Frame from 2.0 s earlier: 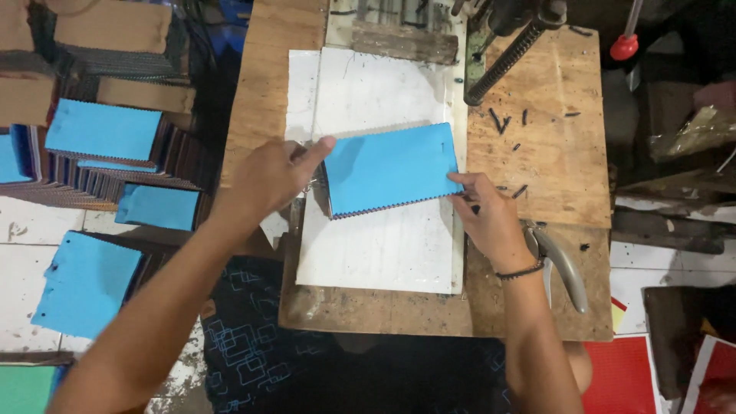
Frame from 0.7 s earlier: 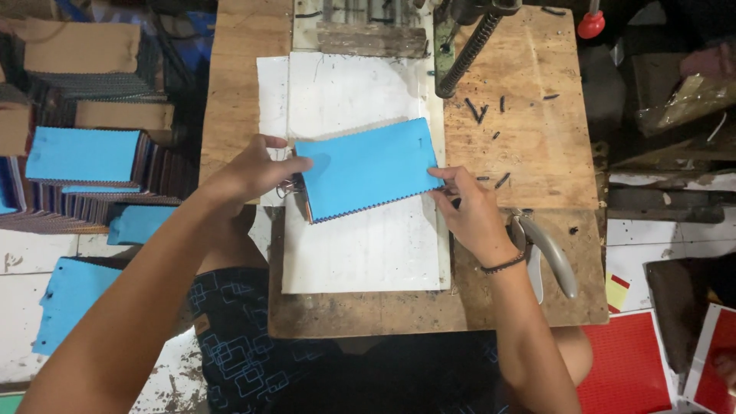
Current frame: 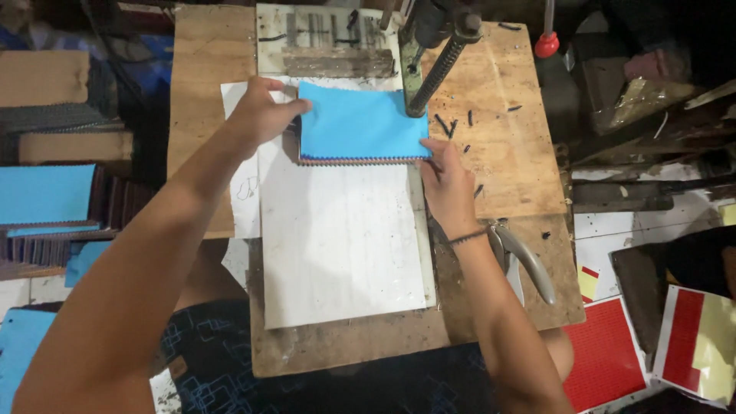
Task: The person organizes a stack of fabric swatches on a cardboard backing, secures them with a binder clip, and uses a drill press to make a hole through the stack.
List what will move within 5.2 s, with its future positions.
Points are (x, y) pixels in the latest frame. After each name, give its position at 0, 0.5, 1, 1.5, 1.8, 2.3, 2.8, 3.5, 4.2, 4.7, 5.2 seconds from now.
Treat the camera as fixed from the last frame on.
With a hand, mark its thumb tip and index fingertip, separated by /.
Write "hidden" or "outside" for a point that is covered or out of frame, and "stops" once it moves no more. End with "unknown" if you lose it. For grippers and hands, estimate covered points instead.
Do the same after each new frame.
clipped stack of blue fabric swatches: (362, 123) (351, 100) (350, 100) (351, 99) (350, 101) (349, 98) (349, 97) (348, 101) stops
drill press feed handle with red knobs: (549, 25) (549, 25) (549, 25) (549, 25) (549, 25) (549, 25) (549, 25) (549, 25) outside outside outside
left hand: (304, 104)/(276, 89) (303, 73)/(273, 67) (302, 146)/(299, 114) (303, 144)/(301, 113) (309, 142)/(307, 117) (318, 143)/(318, 124) (311, 143)/(315, 127) (411, 141)/(383, 73) (405, 132)/(390, 76) stops
right hand: (422, 161)/(425, 141) (410, 135)/(419, 118) (410, 143)/(425, 122) (411, 140)/(427, 120) (409, 136)/(418, 126) (413, 140)/(422, 126) (438, 192)/(434, 186) outside outside unknown

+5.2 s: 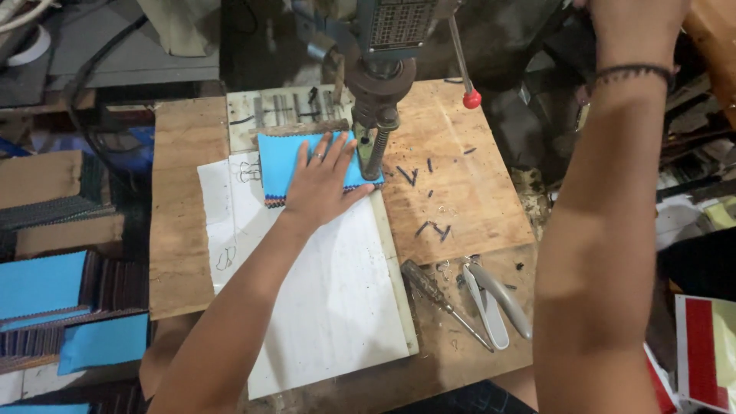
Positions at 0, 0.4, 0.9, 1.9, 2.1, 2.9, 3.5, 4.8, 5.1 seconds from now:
drill press feed handle with red knobs: (460, 52) (453, 26) outside outside outside outside (506, 2) (488, 13) (488, 17)
right hand: outside outside outside/(607, 6) outside outside outside outside/(597, 4) (625, 14)/(584, 25) (620, 19)/(582, 28)

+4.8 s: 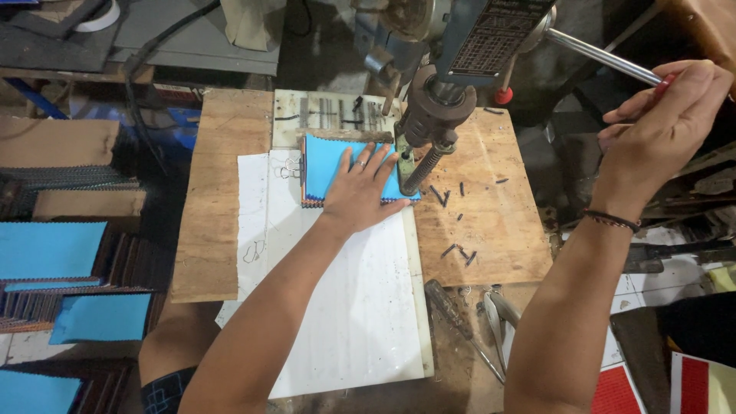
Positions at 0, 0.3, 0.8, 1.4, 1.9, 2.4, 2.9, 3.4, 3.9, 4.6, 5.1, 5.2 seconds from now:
drill press feed handle with red knobs: (604, 56) (604, 59) (602, 63) (598, 67) (595, 70) (592, 72) (588, 59) (578, 54) (572, 59) (565, 62) stops
right hand: (706, 75)/(657, 78) (701, 78)/(655, 81) (692, 84)/(653, 88) (682, 90)/(645, 93) (674, 98)/(641, 97) (670, 104)/(637, 104) (606, 55)/(622, 123) (590, 46)/(596, 93) (585, 61)/(585, 112) (581, 67)/(577, 117) (576, 70)/(571, 118) (576, 70)/(571, 119)

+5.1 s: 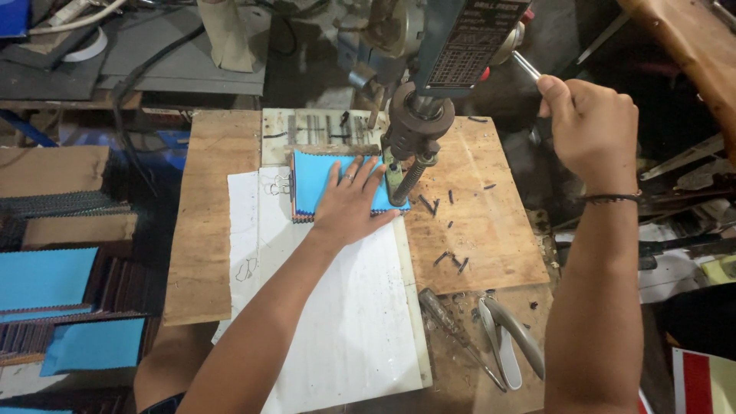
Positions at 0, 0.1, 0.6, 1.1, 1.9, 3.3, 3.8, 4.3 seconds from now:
right hand: (548, 78)/(547, 124) (548, 78)/(547, 125) (547, 79)/(546, 125) (544, 80)/(543, 126) (542, 82)/(540, 128) (540, 87)/(536, 130) stops

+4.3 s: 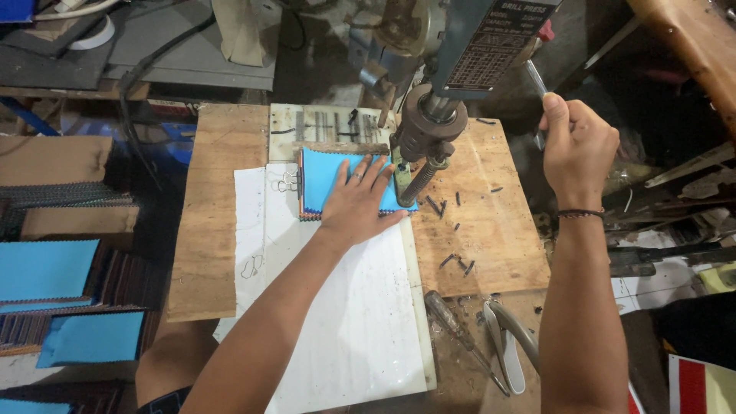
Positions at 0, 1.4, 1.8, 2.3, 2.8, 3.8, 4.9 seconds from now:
drill press feed handle with red knobs: (538, 84) (533, 87) (531, 86) (531, 87) (526, 82) (521, 84) (517, 82)
right hand: (552, 94)/(545, 136) (547, 99)/(533, 134) (543, 101)/(530, 132) (544, 100)/(528, 130) (534, 100)/(527, 124) (525, 102)/(522, 122) (519, 105)/(518, 124)

